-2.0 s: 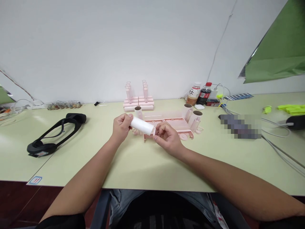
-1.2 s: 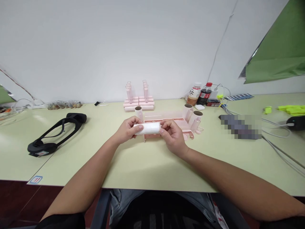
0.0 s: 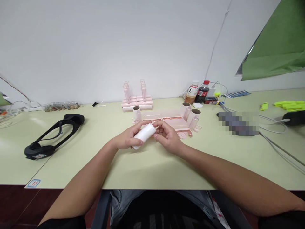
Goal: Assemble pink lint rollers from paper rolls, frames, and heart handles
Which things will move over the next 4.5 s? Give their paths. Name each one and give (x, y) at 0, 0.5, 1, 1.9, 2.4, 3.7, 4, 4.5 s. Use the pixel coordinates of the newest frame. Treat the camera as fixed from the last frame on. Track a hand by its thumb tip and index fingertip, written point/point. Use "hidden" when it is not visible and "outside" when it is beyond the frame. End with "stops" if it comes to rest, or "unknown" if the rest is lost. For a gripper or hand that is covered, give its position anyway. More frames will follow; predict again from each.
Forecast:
white paper roll: (144, 135) (134, 125) (133, 123) (141, 125) (144, 129) (145, 141) stops
pink roller frame: hidden (148, 134) (150, 144) (149, 140) (151, 140) (152, 138) stops
round pink end cap: (153, 126) (139, 112) (137, 109) (143, 114) (148, 118) hidden hidden hidden
left hand: (144, 143)/(153, 123) (133, 131)/(137, 110) (134, 128)/(136, 109) (145, 129)/(141, 114) (147, 131)/(147, 119) (154, 150)/(150, 144) stops
right hand: (154, 135)/(153, 128) (155, 138)/(152, 135) (154, 146)/(152, 145) (153, 129)/(152, 127) (155, 128)/(153, 128) (149, 141)/(153, 143) stops

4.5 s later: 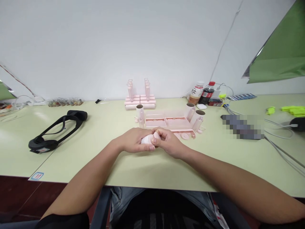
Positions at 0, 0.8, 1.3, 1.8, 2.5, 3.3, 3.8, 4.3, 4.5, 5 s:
white paper roll: (148, 140) (147, 137) (148, 137) (146, 131) (158, 143) (168, 131) (165, 133) (164, 135) (166, 127) (172, 151)
pink roller frame: (156, 136) (154, 137) (154, 137) (151, 131) (151, 139) (161, 129) (158, 133) (157, 135) (157, 131) (170, 140)
clear pink handle tube: hidden hidden hidden hidden (141, 127) (151, 129) (149, 133) (149, 135) (150, 131) (159, 128)
left hand: (157, 149)/(154, 143) (155, 146)/(148, 140) (154, 145)/(151, 137) (154, 134)/(149, 132) (147, 123)/(144, 127) (153, 135)/(150, 131) (149, 137)/(152, 132) (150, 139)/(153, 135) (155, 138)/(151, 130) (139, 123)/(135, 126)
right hand: (151, 140)/(157, 141) (149, 141)/(150, 138) (150, 142)/(149, 134) (151, 139)/(151, 127) (153, 142)/(150, 137) (162, 127)/(161, 124) (158, 132)/(160, 125) (156, 132)/(158, 128) (167, 119)/(153, 127) (159, 129)/(152, 120)

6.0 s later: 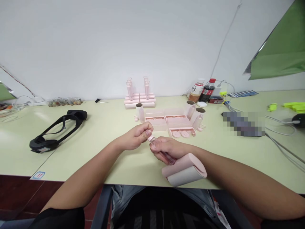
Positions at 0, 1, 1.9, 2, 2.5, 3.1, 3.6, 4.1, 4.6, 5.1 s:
white paper roll: (186, 176) (184, 169) (157, 152) (154, 139) (150, 116) (148, 122) hidden hidden hidden hidden
pink roller frame: (181, 164) (177, 157) (163, 145) (162, 136) (157, 117) (154, 122) (157, 105) (166, 89) (160, 94) (161, 93)
clear pink handle tube: (164, 153) (164, 143) (167, 133) (169, 126) (172, 117) (167, 120) (175, 91) (167, 78) (161, 86) (162, 85)
pink heart handle cap: (151, 137) (151, 125) (174, 115) (185, 115) (194, 116) (187, 116) (196, 78) (168, 68) (162, 78) (162, 76)
translucent roller cover: (156, 125) (156, 125) (149, 123) (143, 118) (144, 118) (147, 122) (153, 111) (166, 93) (160, 98) (161, 97)
left hand: (152, 131)/(149, 136) (147, 119)/(147, 125) (151, 127)/(148, 120) (142, 117)/(143, 117) (145, 117)/(145, 118) (150, 121)/(153, 121) (140, 115)/(154, 119) (161, 139)/(163, 139) stops
right hand: (148, 146)/(165, 162) (155, 129)/(158, 143) (167, 119)/(165, 126) (173, 115)/(171, 120) (173, 114)/(172, 114) (168, 117)/(166, 117) (168, 98)/(171, 94) (164, 84)/(166, 84) (160, 91)/(162, 92) (167, 94)/(170, 93)

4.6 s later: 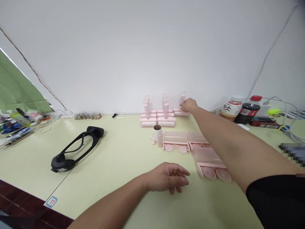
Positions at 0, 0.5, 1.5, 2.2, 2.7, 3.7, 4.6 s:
white paper roll: (248, 157) (248, 157) (257, 131) (170, 155) (173, 162) (184, 174) (181, 174)
round pink end cap: (209, 172) (209, 172) (209, 172) (206, 171) (206, 177) (195, 170) (188, 169)
left hand: (190, 183)/(190, 177) (189, 181)/(188, 177) (184, 168)/(189, 172) (176, 159)/(164, 145) (184, 177)/(179, 159) (194, 197)/(192, 174) (192, 192)/(188, 170)
right hand: (181, 107)/(183, 108) (192, 114)/(194, 112) (271, 148)/(262, 144) (214, 181)/(224, 189) (210, 182)/(210, 181) (200, 182)/(204, 184) (206, 185)/(200, 175)

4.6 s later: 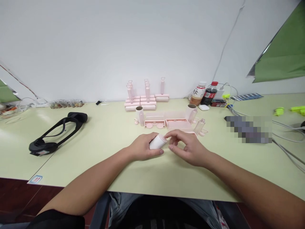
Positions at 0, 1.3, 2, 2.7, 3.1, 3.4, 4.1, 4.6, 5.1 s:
white paper roll: (158, 143) (152, 136) (151, 133) (150, 130) (150, 130) (150, 130) (154, 133) stops
round pink end cap: (163, 138) (142, 130) hidden hidden hidden hidden hidden hidden hidden
round pink end cap: hidden (175, 147) (173, 140) (147, 149) (159, 153) (163, 146) (167, 134) stops
left hand: (164, 151)/(163, 139) (146, 123)/(139, 131) (144, 121)/(142, 128) (143, 120)/(141, 126) (143, 120)/(142, 126) (143, 120)/(142, 127) (147, 123)/(146, 128) stops
right hand: (172, 144)/(169, 138) (175, 150)/(179, 151) (174, 142)/(172, 138) (157, 177)/(147, 158) (161, 156)/(159, 155) (164, 150)/(165, 148) (169, 138)/(174, 142) stops

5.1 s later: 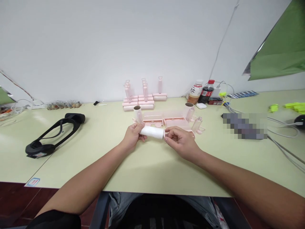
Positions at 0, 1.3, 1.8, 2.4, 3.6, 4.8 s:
white paper roll: (152, 132) (156, 135) (153, 136) (148, 133) (156, 142) (157, 145)
pink roller frame: (189, 134) (189, 134) (189, 134) (179, 134) (164, 153) (166, 144)
round pink end cap: (164, 134) (164, 127) (158, 126) (153, 123) (162, 131) hidden
left hand: (146, 123)/(146, 128) (158, 142)/(155, 137) (158, 147)/(155, 123) (151, 139)/(151, 123) (160, 144)/(160, 130) (161, 153)/(163, 133)
right hand: (167, 138)/(171, 142) (172, 134)/(172, 120) (168, 143)/(161, 127) (175, 142)/(170, 142) (163, 140)/(166, 145) (164, 144)/(161, 148)

